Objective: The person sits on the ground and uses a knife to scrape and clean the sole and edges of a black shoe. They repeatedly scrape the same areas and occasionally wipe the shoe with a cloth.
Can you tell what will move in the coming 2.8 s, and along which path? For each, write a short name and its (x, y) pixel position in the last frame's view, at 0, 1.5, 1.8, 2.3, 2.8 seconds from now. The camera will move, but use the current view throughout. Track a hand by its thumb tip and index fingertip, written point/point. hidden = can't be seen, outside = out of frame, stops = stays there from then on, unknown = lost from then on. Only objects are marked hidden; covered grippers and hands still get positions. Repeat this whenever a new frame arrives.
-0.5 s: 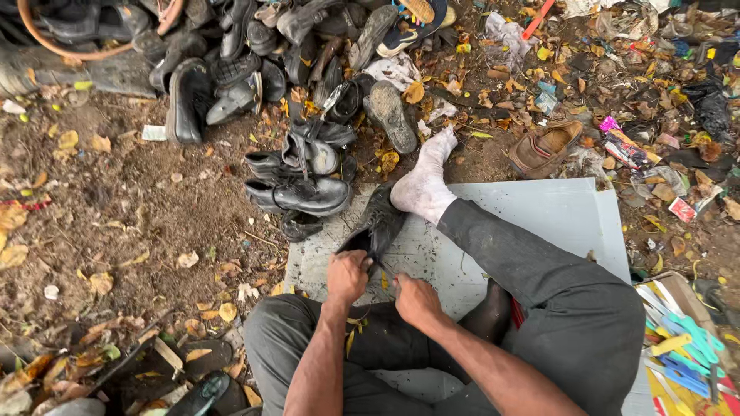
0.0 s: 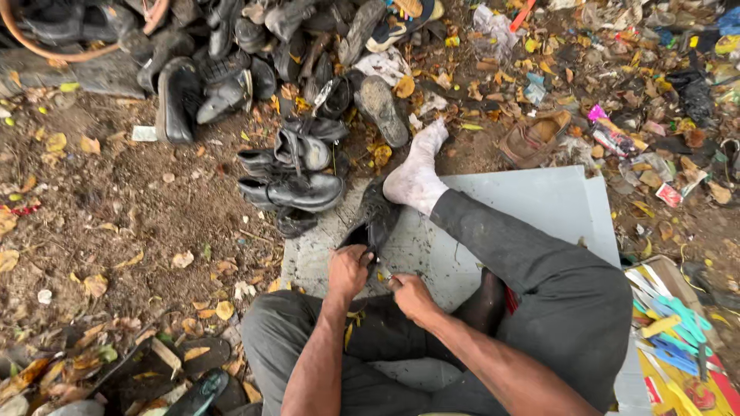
black shoe: (371, 222) (378, 222) (381, 222) (389, 228) (397, 230)
red-handled knife: (386, 275) (413, 253) (411, 271) (402, 280) (411, 298)
left hand: (372, 256)/(367, 251) (381, 266)/(374, 250) (391, 263)/(383, 266) (403, 262)/(388, 272) (413, 250)/(406, 260)
right hand: (390, 281)/(389, 283) (417, 261)/(408, 267) (416, 278)/(415, 285) (408, 286)/(408, 286) (415, 300)/(414, 302)

